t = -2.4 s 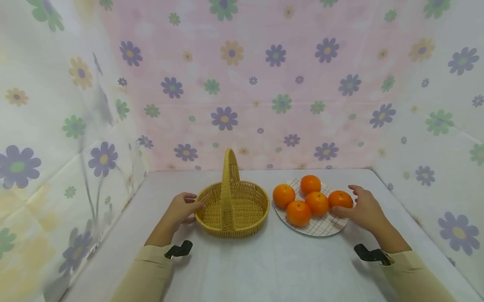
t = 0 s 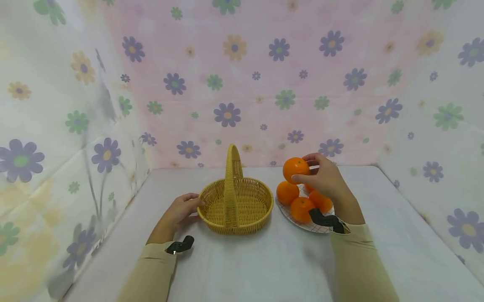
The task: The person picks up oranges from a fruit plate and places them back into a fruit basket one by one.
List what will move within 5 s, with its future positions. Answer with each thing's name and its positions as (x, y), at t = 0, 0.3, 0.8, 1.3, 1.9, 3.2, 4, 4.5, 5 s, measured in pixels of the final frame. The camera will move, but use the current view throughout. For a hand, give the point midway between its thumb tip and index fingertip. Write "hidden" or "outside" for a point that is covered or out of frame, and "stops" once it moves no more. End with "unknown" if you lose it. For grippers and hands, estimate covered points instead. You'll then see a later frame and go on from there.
orange: (296, 170) (284, 175) (267, 184) (258, 192) (248, 202) (244, 210) stops
right hand: (293, 169) (280, 173) (262, 183) (253, 192) (243, 202) (240, 210) (242, 208) (250, 195) (264, 185)

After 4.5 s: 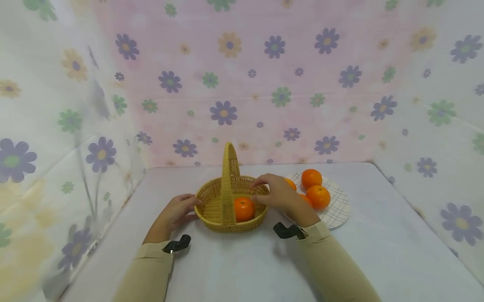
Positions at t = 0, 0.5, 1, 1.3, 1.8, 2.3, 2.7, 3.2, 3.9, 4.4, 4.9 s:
orange: (286, 189) (286, 189) (286, 189) (286, 189) (284, 190) (285, 189) (284, 189) (283, 186) (280, 181) (275, 180) (272, 180)
right hand: (247, 193) (261, 183) (268, 180) (272, 181) (274, 185) (275, 185) (275, 185) (275, 181) (272, 177) (268, 176) (264, 176)

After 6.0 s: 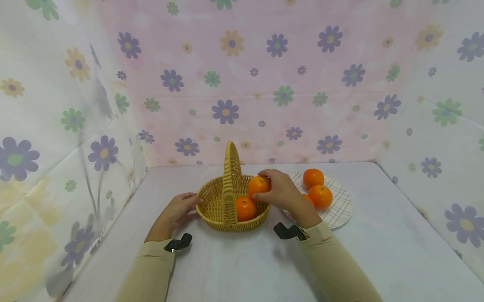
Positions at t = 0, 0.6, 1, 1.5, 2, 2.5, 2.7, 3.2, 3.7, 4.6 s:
orange: (259, 188) (257, 191) (256, 194) (254, 196) stops
right hand: (251, 185) (248, 190) (247, 191) (245, 194) (244, 196) (244, 197) (244, 198) (244, 198) (244, 198) (249, 193)

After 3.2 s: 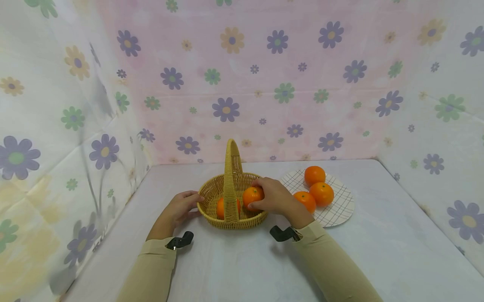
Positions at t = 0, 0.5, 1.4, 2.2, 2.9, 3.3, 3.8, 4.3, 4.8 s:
right hand: (245, 196) (245, 196) (250, 191) (259, 191) (283, 193) (290, 197) (292, 200) (289, 201) (287, 201)

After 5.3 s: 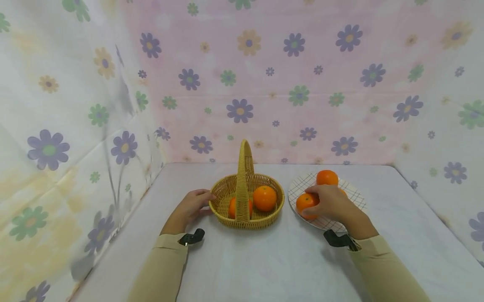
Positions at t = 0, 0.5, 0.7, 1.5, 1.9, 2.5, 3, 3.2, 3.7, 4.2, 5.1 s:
orange: (309, 206) (308, 202) (308, 200) (304, 194) (300, 195) (296, 193) (287, 189) (283, 188) (272, 185) (261, 187) (272, 194)
right hand: (299, 202) (298, 200) (297, 197) (294, 191) (290, 193) (287, 190) (279, 186) (273, 185) (263, 182) (252, 182) (262, 190)

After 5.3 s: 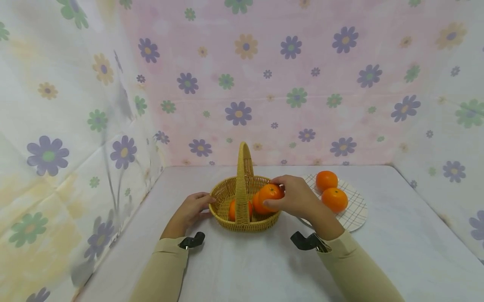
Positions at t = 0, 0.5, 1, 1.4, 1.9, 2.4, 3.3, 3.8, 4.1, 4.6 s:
orange: (271, 196) (272, 194) (266, 199) (262, 203) (259, 207) (257, 210) stops
right hand: (262, 194) (262, 192) (257, 196) (254, 199) (249, 205) (248, 208) (247, 208) (253, 203) (259, 201) (277, 192)

